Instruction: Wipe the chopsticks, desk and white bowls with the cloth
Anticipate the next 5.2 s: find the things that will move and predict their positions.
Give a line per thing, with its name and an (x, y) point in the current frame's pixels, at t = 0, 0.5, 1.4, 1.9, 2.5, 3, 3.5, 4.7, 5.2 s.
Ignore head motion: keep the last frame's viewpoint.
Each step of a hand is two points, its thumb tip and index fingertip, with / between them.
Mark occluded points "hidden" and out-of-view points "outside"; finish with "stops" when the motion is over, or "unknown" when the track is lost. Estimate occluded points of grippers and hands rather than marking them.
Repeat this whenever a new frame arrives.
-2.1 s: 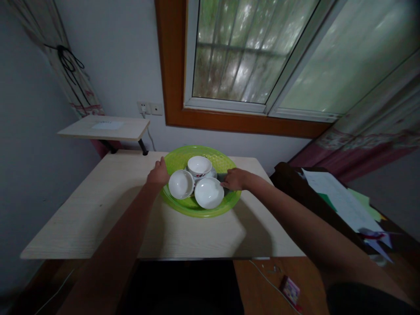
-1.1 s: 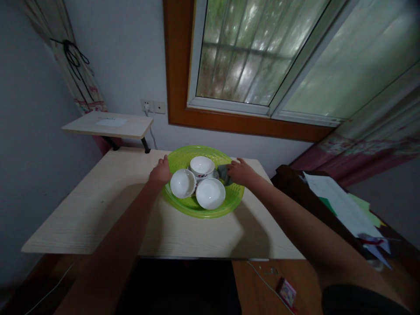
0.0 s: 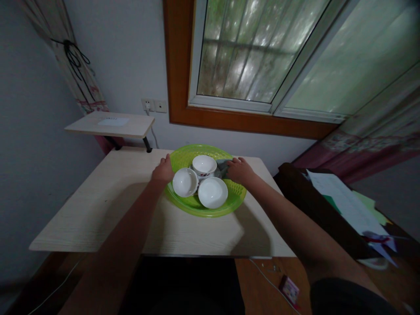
grey-blue cloth: (222, 169) (229, 179) (224, 160) (225, 162) (229, 167) (229, 180) (214, 199) (211, 200) (226, 166)
left hand: (172, 171)/(170, 154) (171, 171)/(170, 154) (171, 166)/(171, 157) (168, 155)/(169, 152) (171, 177)/(165, 162) (172, 171)/(167, 153) (170, 166)/(167, 156) (173, 165)/(169, 157) (174, 163)/(170, 155)
right hand: (228, 173)/(227, 175) (232, 176)/(236, 180) (229, 163)/(227, 159) (230, 164)/(227, 159) (232, 171)/(232, 164) (230, 177)/(229, 181) (216, 199)/(218, 202) (211, 193)/(220, 201) (224, 178)/(224, 180)

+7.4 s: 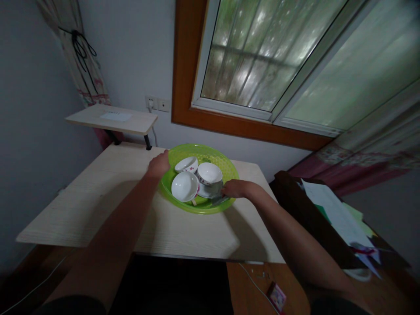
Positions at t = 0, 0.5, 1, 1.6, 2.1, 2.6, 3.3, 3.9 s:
grey-blue cloth: (219, 199) (200, 201) (210, 195) (221, 189) (225, 175) (223, 167) stops
right hand: (219, 196)/(223, 199) (204, 204)/(210, 210) unknown

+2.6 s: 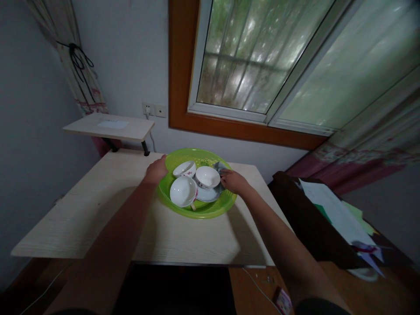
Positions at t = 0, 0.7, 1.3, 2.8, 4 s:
grey-blue cloth: (220, 170) (221, 171) (221, 172) (221, 182) (212, 196)
left hand: (170, 169)/(168, 159) (170, 168)/(168, 160) (166, 169)/(168, 159) (169, 156)/(166, 161) (170, 172)/(166, 157)

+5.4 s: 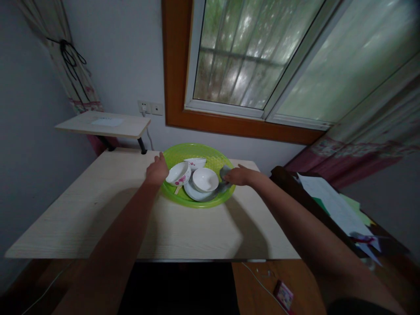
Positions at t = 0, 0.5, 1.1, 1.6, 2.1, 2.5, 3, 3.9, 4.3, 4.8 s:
grey-blue cloth: (224, 177) (215, 156) (215, 160) (211, 157) (215, 160) (212, 158) (214, 161) (213, 159) (213, 163) (213, 164)
right hand: (224, 178)/(226, 185) (217, 167)/(213, 167) (215, 166)/(212, 164) (214, 166)/(209, 160) (214, 165)/(214, 166) (216, 169)/(211, 163) (217, 169)/(217, 170) (217, 167)/(214, 164) stops

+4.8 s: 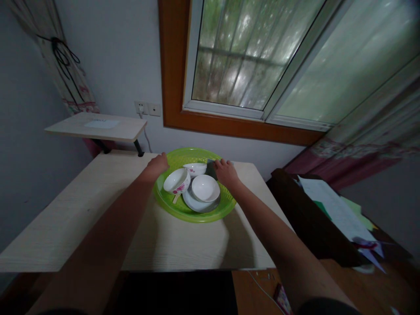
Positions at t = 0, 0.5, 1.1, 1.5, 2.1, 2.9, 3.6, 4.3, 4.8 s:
grey-blue cloth: (212, 167) (212, 166) (211, 166) (211, 165) (210, 166) (219, 177) (210, 168) (223, 181) (222, 180)
right hand: (216, 169)/(214, 168) (217, 168)/(214, 164) (216, 168)/(213, 160) (216, 168)/(212, 160) (216, 168)/(212, 161) (222, 185)/(225, 186) (216, 176)/(213, 179) (224, 190)/(230, 191) (221, 191)/(228, 193)

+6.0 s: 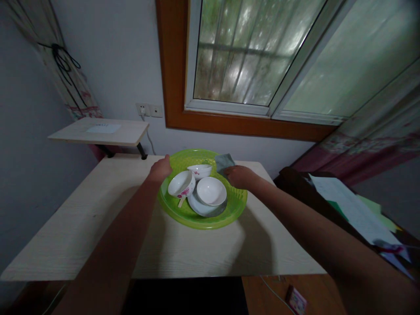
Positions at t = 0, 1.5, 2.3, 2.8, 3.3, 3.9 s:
grey-blue cloth: (224, 164) hidden (214, 165) (227, 176) (229, 175) (219, 163)

